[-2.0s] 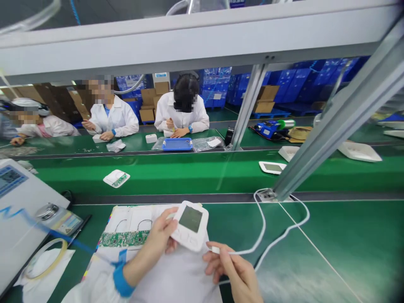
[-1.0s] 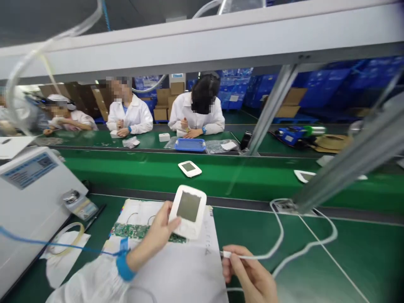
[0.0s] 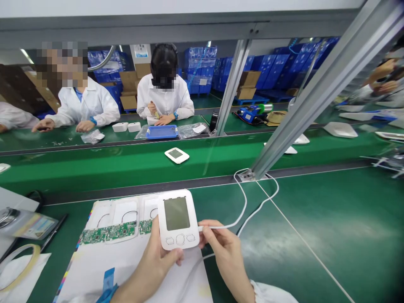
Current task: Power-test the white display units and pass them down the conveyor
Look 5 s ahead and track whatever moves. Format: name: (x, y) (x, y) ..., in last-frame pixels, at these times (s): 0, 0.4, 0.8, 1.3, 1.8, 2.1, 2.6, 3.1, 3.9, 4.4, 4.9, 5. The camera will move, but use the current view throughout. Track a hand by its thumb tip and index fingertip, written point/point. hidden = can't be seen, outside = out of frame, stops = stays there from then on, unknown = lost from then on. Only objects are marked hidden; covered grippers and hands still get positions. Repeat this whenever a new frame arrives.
left hand: (183, 245)/(170, 213) (181, 250)/(169, 211) (182, 252)/(171, 216) (181, 253)/(171, 217) (180, 253)/(171, 218) (181, 253)/(171, 220) (181, 255)/(171, 220) (181, 254)/(172, 221) (181, 253)/(173, 220) (180, 255)/(173, 222) (176, 241)/(170, 218) (176, 240)/(170, 220)
right hand: (203, 225)/(197, 229) (195, 234)/(198, 234) (193, 237)/(197, 234) (194, 238)/(198, 236) (193, 239)/(197, 237) (192, 239)/(197, 237) (193, 239)/(198, 237) (192, 240)/(198, 237) (191, 239)/(198, 238) (192, 240)/(198, 239) (194, 241)/(192, 240) (194, 240)/(193, 239)

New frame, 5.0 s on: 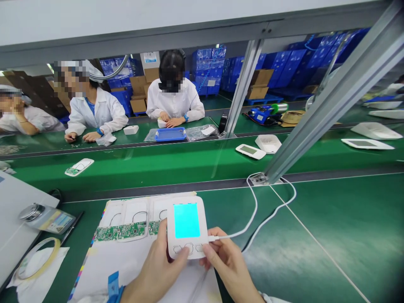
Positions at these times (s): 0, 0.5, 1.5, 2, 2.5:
white display unit: (187, 227) (188, 228) (168, 201) (144, 160) (144, 160)
white display unit: (158, 216) (158, 216) (158, 216) (160, 223) (187, 223)
white power cable: (254, 215) (254, 216) (261, 222) (253, 218) (259, 216)
left hand: (185, 242)/(179, 221) (186, 243)/(180, 225) (162, 202)/(165, 201) (178, 209)/(173, 212) (189, 232)/(190, 215)
right hand: (204, 243)/(203, 242) (206, 243)/(204, 242) (214, 230)/(203, 243) (209, 238)/(199, 243) (216, 232)/(210, 234)

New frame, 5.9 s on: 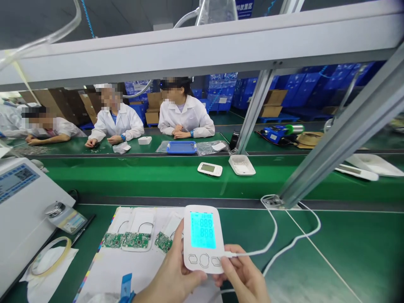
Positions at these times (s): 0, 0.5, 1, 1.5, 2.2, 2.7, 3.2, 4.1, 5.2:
white display unit: (203, 238) (206, 237) (207, 238) (207, 237) (210, 238) (209, 239) (207, 237) (210, 236) (193, 173)
left hand: (211, 274)/(186, 217) (208, 274)/(187, 219) (205, 274)/(189, 221) (205, 272)/(190, 220) (203, 274)/(190, 222) (203, 270)/(191, 223) (198, 254)/(187, 222) (194, 251)/(183, 220) (189, 238)/(182, 236)
right hand: (222, 253)/(218, 253) (219, 256)/(219, 255) (218, 256)/(217, 257) (218, 256)/(219, 255) (216, 257)/(221, 257) (217, 259)/(220, 260) (219, 258)/(214, 257) (221, 256)/(216, 256) (224, 253)/(208, 258)

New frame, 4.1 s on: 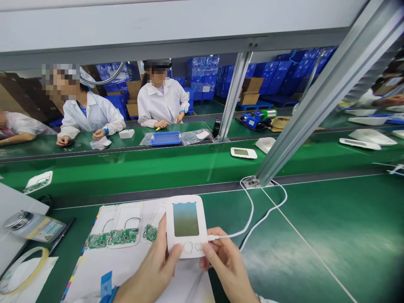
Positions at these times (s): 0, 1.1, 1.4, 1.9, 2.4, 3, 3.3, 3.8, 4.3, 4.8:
white display unit: (186, 226) (169, 164) stops
white display unit: (154, 224) (158, 231) (174, 227) (181, 223) (183, 226) stops
left hand: (179, 239)/(168, 211) (174, 228)/(168, 227) (173, 221)/(167, 219) (179, 222)/(179, 209) (183, 234)/(184, 216) (188, 265)/(186, 223) (184, 263)/(184, 223) (187, 266)/(172, 209) (191, 267)/(175, 209) (187, 262)/(173, 210)

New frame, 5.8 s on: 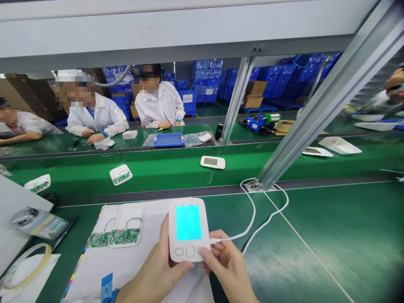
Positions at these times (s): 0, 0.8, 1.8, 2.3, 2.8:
left hand: (187, 262)/(173, 213) (188, 262)/(174, 213) (184, 248)/(175, 216) (185, 247)/(175, 215) (179, 242)/(169, 213)

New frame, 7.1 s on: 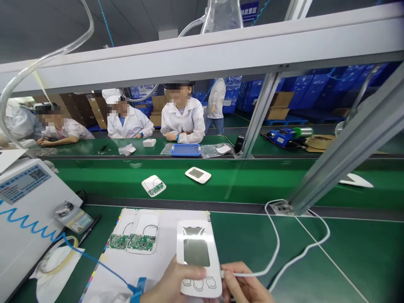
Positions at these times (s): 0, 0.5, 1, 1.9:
white display unit: (198, 257) (210, 242) stops
white display unit: (153, 185) (153, 185) (175, 188) (173, 233)
white power cable: hidden (280, 239) (282, 242) (285, 247)
left hand: (209, 271)/(219, 269) (183, 204)/(183, 203) (180, 186)/(178, 183) unknown

